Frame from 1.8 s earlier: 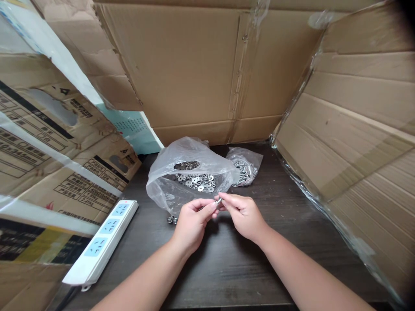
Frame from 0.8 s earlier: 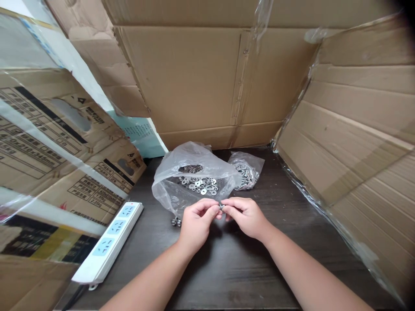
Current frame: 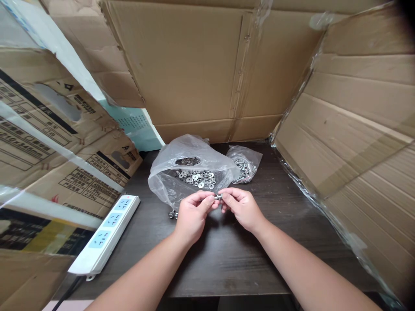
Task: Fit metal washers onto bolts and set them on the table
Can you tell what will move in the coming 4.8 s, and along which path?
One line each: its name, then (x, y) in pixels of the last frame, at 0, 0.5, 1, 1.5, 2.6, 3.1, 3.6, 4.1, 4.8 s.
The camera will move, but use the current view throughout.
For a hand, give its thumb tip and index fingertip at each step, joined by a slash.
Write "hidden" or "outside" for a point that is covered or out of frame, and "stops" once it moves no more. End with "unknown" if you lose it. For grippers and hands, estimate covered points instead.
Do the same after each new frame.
left hand: (215, 198)/(214, 196) (218, 202)/(220, 201) (218, 200)/(217, 200) (215, 197)/(215, 194) (219, 201)/(220, 198) stops
right hand: (222, 195)/(217, 196) (223, 192)/(225, 207) (228, 190)/(220, 197) (220, 202)/(218, 201) (226, 194)/(231, 210) (225, 202)/(222, 195) (224, 199)/(222, 202) (228, 195)/(225, 202) (224, 203)/(222, 201)

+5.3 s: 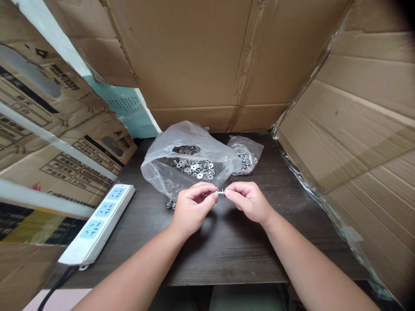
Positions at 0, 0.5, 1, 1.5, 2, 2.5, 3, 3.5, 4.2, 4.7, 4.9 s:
right hand: (225, 192)/(227, 201) (228, 186)/(226, 196) (224, 195)/(220, 191) (224, 192)/(224, 199) (227, 189)/(223, 187) (223, 195)/(221, 197) (224, 190)/(225, 200) (225, 194)/(222, 187) (226, 193)/(228, 198) (228, 186)/(223, 187) (224, 196)/(221, 192)

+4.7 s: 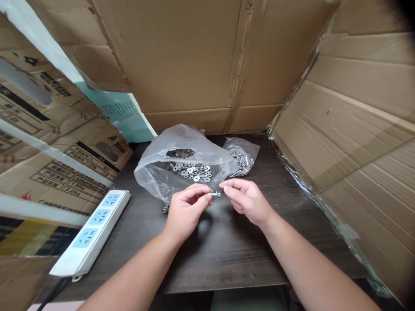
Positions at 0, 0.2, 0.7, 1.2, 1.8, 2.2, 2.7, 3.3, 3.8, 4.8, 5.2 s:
right hand: (224, 189)/(219, 190) (219, 199)/(217, 195) (220, 194)/(221, 203) (222, 188)/(221, 202) (219, 197)/(218, 198) (221, 197)/(225, 203) (222, 191)/(219, 192) (220, 197)/(224, 203) (220, 191)/(223, 203) stops

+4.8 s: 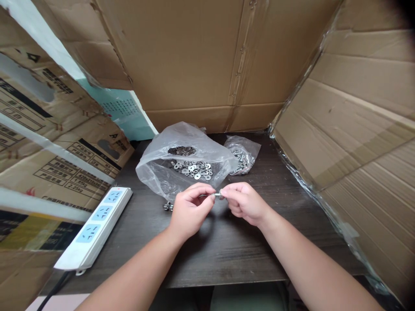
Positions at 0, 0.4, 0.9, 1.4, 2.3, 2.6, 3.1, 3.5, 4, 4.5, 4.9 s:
right hand: (220, 191)/(224, 200) (220, 190)/(224, 201) (220, 194)/(217, 191) (219, 192)/(217, 201) (221, 188)/(216, 191) (219, 195)/(216, 190) (218, 196)/(215, 194) (219, 194)/(217, 199) (222, 189)/(218, 193) (219, 196)/(217, 194) (221, 195)/(222, 200)

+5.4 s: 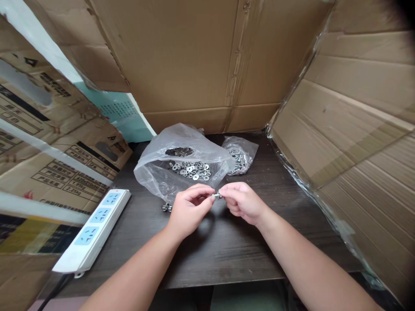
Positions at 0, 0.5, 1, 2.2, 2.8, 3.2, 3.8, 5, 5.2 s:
right hand: (219, 192)/(228, 199) (218, 190)/(216, 193) (216, 194)/(216, 198) (216, 196)/(217, 194) (217, 191)/(219, 201) (219, 196)/(217, 188) (217, 194)/(219, 201) (217, 196)/(215, 194) (217, 195)/(216, 198)

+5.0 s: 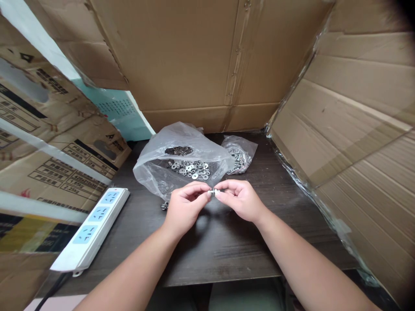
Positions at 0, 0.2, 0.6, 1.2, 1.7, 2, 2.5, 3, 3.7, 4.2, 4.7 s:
right hand: (216, 195)/(214, 193) (216, 194)/(215, 197) (217, 193)/(220, 200) (217, 192)/(215, 187) (215, 193)/(215, 199) (216, 192)/(219, 202) (220, 186)/(218, 193) (216, 197)/(213, 191) (216, 193)/(217, 199) (218, 192)/(215, 188) (215, 196)/(213, 195)

